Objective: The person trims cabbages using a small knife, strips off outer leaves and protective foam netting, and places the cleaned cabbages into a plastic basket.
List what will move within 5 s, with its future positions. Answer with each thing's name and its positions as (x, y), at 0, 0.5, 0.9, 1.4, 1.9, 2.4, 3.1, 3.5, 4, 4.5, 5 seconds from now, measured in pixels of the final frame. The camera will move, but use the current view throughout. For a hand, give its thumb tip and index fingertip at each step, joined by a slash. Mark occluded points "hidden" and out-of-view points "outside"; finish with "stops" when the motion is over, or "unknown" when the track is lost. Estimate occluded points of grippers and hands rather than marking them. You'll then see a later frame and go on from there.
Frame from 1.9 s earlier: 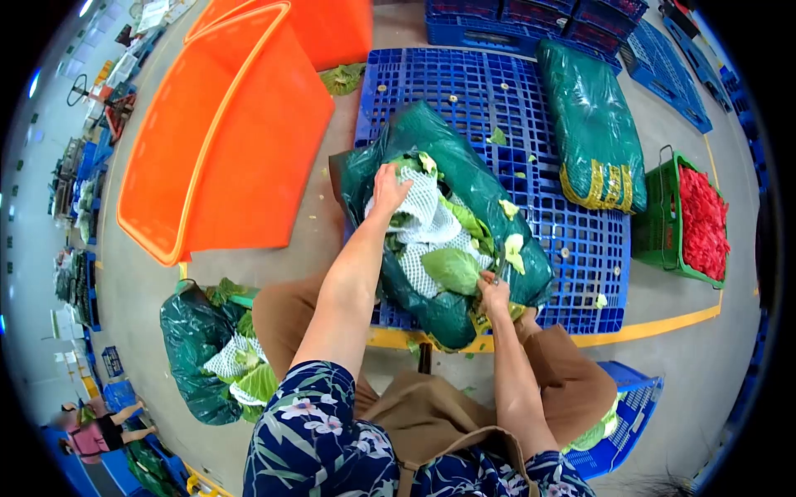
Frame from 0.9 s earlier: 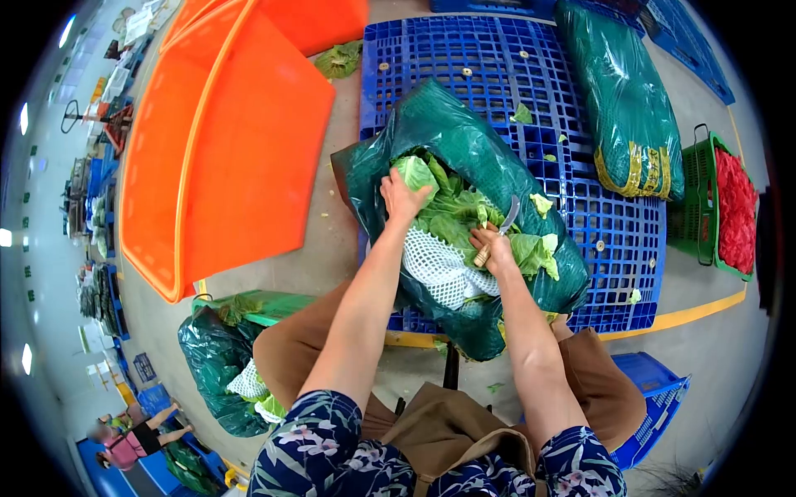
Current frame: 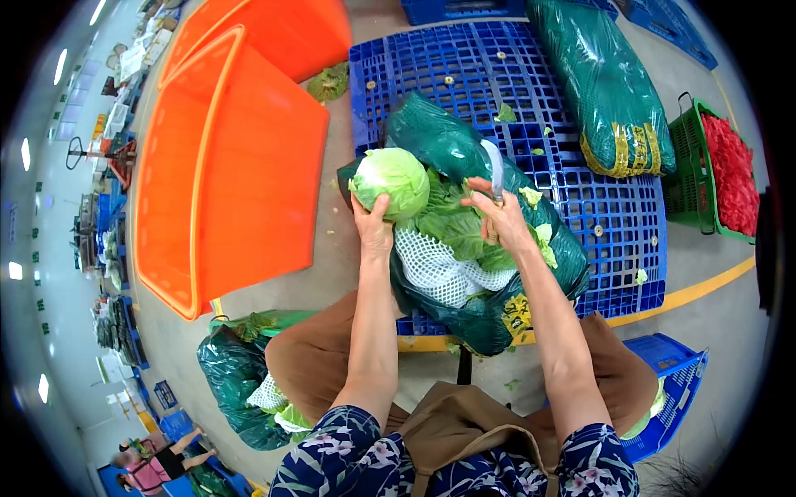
small curved knife: (495, 174) (536, 230) (604, 410) (611, 479) (667, 452) (584, 297) (552, 299) (501, 219) (421, 174) (497, 252) (487, 268)
green cabbage: (391, 184) (481, 271) (653, 410) (622, 458) (623, 457) hidden hidden hidden hidden hidden hidden
green cabbage: hidden hidden hidden hidden hidden hidden (380, 181) (386, 183) (395, 188) (438, 231) (474, 271)
white foam net: hidden hidden hidden hidden hidden hidden (369, 171) (369, 175) (376, 179) (405, 255) (460, 314)
left hand: (387, 195)/(369, 174) (422, 243)/(444, 231) (566, 361)/(568, 312) (432, 281)/(431, 271) (414, 220)/(414, 211) (386, 207)/(384, 208) (368, 169)/(363, 161) (367, 172)/(365, 165) (370, 191)/(372, 191) (421, 258)/(406, 227) (461, 276)/(465, 278)
right hand: (475, 196)/(471, 185) (537, 237)/(493, 235) (661, 423)/(655, 377) (610, 472)/(612, 457) (669, 434)/(665, 426) (554, 300)/(549, 294) (528, 312)/(532, 303) (469, 236)/(473, 230) (408, 186)/(409, 171) (473, 265)/(476, 235) (477, 282)/(493, 261)

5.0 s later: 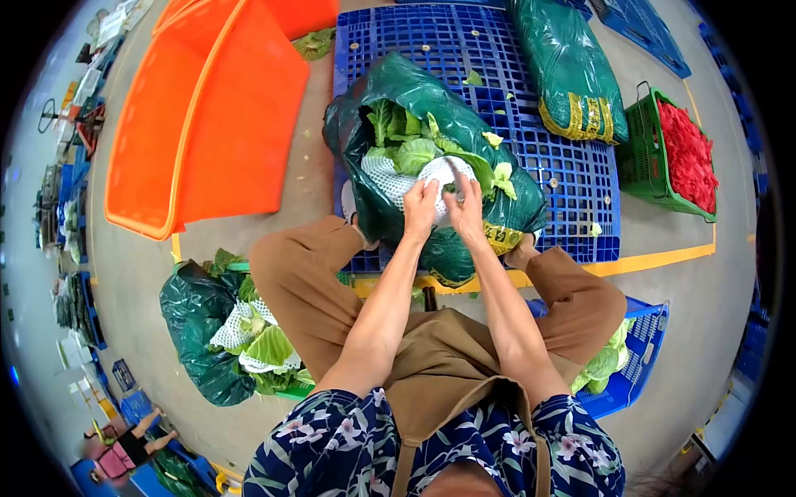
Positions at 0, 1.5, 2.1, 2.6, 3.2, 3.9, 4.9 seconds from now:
small curved knife: (456, 183) (472, 210) (471, 203) (448, 184) (437, 165) (431, 167) hidden
green cabbage: (445, 184) (462, 179) (387, 176) (403, 167) (390, 180) (396, 184) (393, 201)
white foam net: (445, 178) (449, 233) (445, 235) (464, 234) stops
left hand: (435, 185)/(437, 189) (468, 192)/(467, 162) (366, 174)/(366, 163) (405, 172)/(377, 159) (364, 192)/(379, 180) (410, 199)/(385, 160) (415, 215)/(386, 174)
right hand: (448, 194)/(462, 178) (459, 217)/(461, 211) (460, 213)/(467, 205) (447, 191)/(454, 172) (427, 171)/(435, 162) (425, 177)/(435, 173) (435, 217)/(436, 213)

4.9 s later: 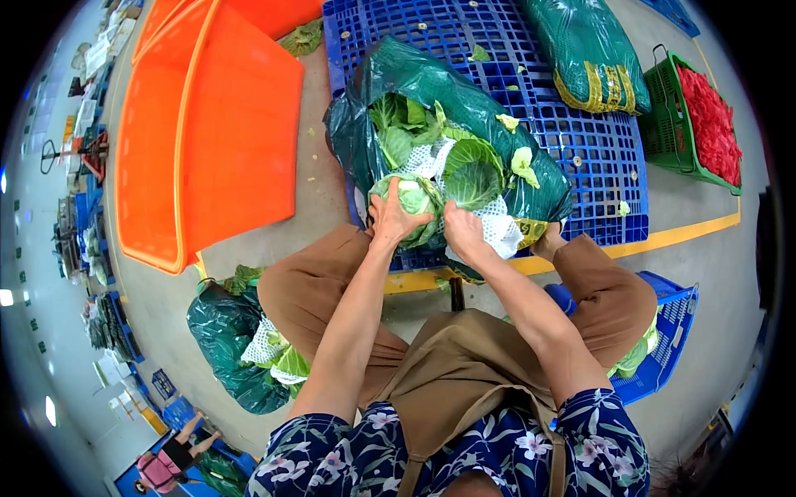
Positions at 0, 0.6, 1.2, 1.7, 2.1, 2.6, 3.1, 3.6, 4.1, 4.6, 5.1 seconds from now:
small curved knife: hidden hidden hidden hidden hidden (462, 183) (616, 300) (606, 400) (597, 433) (610, 162) (466, 161)
green cabbage: (405, 206) (399, 205) (410, 206) (404, 210) (354, 214) (345, 226) (532, 216) (629, 370) (648, 369) stops
white foam net: (496, 232) (496, 232) (496, 232) (496, 232) (496, 232) (496, 232) (496, 232) (496, 232) (496, 232) (496, 232) (463, 218)
left hand: (431, 220)/(395, 177) (424, 213)/(386, 180) (433, 218)/(401, 181) (407, 216)/(386, 188) (320, 247)/(348, 211) (299, 283)/(332, 234) (529, 355)/(555, 268) (533, 184)/(544, 166) (422, 193)/(422, 181) (408, 102)/(408, 102) (441, 220)/(435, 169)
right hand: (452, 219)/(453, 214) (444, 210)/(444, 202) (452, 204)/(454, 199) (464, 199)/(463, 195) (479, 201)/(478, 194) (471, 246)/(467, 216) (634, 301)/(599, 268) (636, 389)/(636, 367) (607, 425)/(603, 414) (609, 149)/(606, 142) (453, 177)/(455, 168)

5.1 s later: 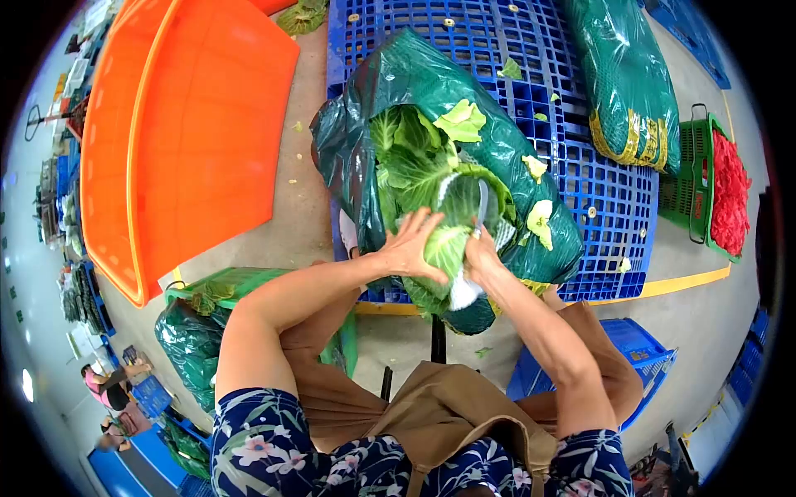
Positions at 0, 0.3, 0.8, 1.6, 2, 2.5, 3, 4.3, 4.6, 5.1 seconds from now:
small curved knife: (480, 214) (438, 143) (490, 203) (454, 277) (468, 253) (560, 278) (529, 279) (455, 305) (416, 347) (522, 324)
green cabbage: hidden (419, 246) (419, 246) (424, 248) (426, 246) (495, 289) (492, 271) (428, 275) (414, 298) (479, 303)
white foam net: (465, 286) (406, 188) (412, 199) stops
white foam net: hidden (419, 246) (419, 246) (419, 237) (420, 250) (497, 320) (488, 289) (430, 357) (447, 406) (447, 406)
bunch of outer cabbage leaves: (445, 242) (421, 155) (418, 161) stops
left hand: (439, 283)/(442, 215) (398, 162)/(398, 137) (393, 162)/(388, 127) (405, 251)/(400, 243) (405, 241)/(401, 236) (474, 323)/(496, 291) (464, 297)/(461, 288) (420, 274)/(399, 256) (426, 318)/(437, 310) (496, 319)/(490, 281)
right hand: (462, 233)/(465, 217) (411, 157)/(423, 148) (463, 222)/(460, 217) (442, 272)/(445, 256) (447, 250)/(453, 238) (529, 293)/(535, 266) (509, 295)/(529, 264) (451, 320)/(452, 310) (447, 358)/(434, 349) (520, 342)/(516, 335)

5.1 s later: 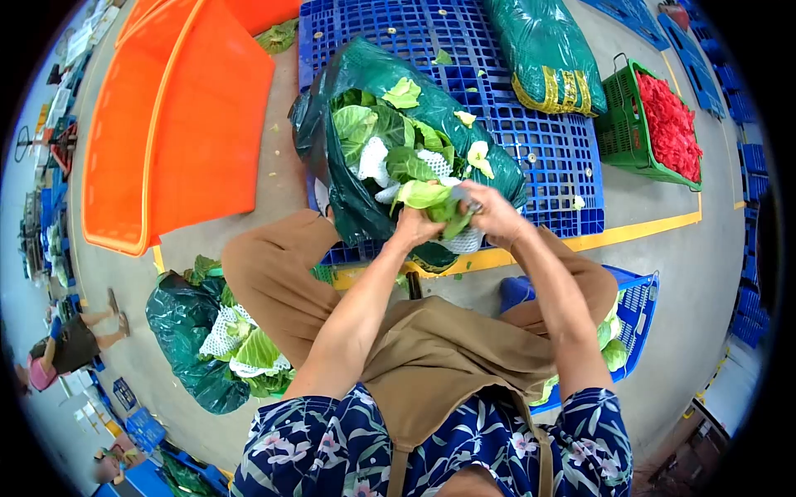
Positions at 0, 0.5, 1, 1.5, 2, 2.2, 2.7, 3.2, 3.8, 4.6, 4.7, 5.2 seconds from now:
small curved knife: (466, 201) (468, 143) (454, 138) (461, 173) (444, 159) hidden hidden hidden hidden hidden hidden (418, 169)
green cabbage: (433, 209) (430, 194) (421, 181) (399, 208) (394, 226) (405, 222) (407, 222) (408, 218) (407, 216) (380, 210) (380, 209) (375, 202)
bunch of outer cabbage leaves: hidden hidden hidden hidden hidden hidden hidden hidden hidden (401, 157) (384, 141) (384, 141)
left hand: (449, 217)/(437, 187) (445, 212)/(424, 181) (428, 193)/(406, 191) (421, 223)/(374, 193) (402, 237)/(372, 214) (423, 235)/(377, 204) (425, 239)/(383, 200) (425, 239)/(396, 198) (424, 236)/(394, 199) (393, 226)/(366, 201) (395, 223)/(366, 200) (374, 200)/(357, 197)
right hand: (471, 220)/(464, 211) (476, 166)/(471, 157) (440, 149)/(439, 146) (440, 198)/(437, 188) (453, 179)/(462, 171) (433, 196)/(440, 184) (444, 215)/(443, 211) (443, 208)/(440, 204) (445, 209)/(445, 203) (454, 200)/(454, 197) (454, 187)/(458, 181) (419, 195)/(423, 191)

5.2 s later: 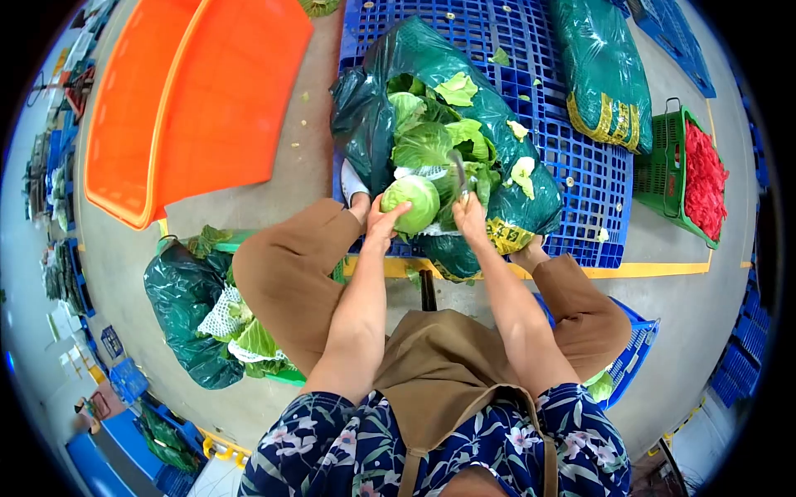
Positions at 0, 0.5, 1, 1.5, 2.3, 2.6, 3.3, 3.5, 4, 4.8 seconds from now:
small curved knife: (461, 176) (447, 162) (504, 209) (484, 265) (565, 247) (614, 291) (661, 343) (668, 353) (451, 190) (533, 245)
green cabbage: (410, 204) (397, 193) (384, 215) (396, 246) (406, 262) (627, 375) (588, 399) hidden hidden hidden
white foam net: (440, 229) (440, 229) (440, 229) (440, 229) (440, 229) (440, 229) (440, 229) (448, 202) (414, 161) (431, 170)
bunch of outer cabbage leaves: (429, 149) (429, 149) (429, 149) (429, 149) (429, 149) (429, 149) (429, 149) (429, 149) (408, 104) (414, 121)
left hand: (411, 204)/(391, 193) (365, 203)/(386, 195) (376, 229)/(411, 207) (367, 256)/(401, 232) (426, 270)/(452, 230) (631, 438)/(639, 365) (496, 244)/(508, 214) (474, 217)/(496, 186) (402, 149)/(414, 127) (427, 242)/(428, 237)
right hand: (457, 204)/(462, 200) (441, 194)/(433, 179) (487, 237)/(472, 203) (461, 300)/(461, 262) (536, 293)/(528, 244) (639, 402)/(642, 368) (610, 409)/(609, 406) (662, 336)/(664, 326) (460, 207)/(457, 197) (508, 249)/(511, 244)

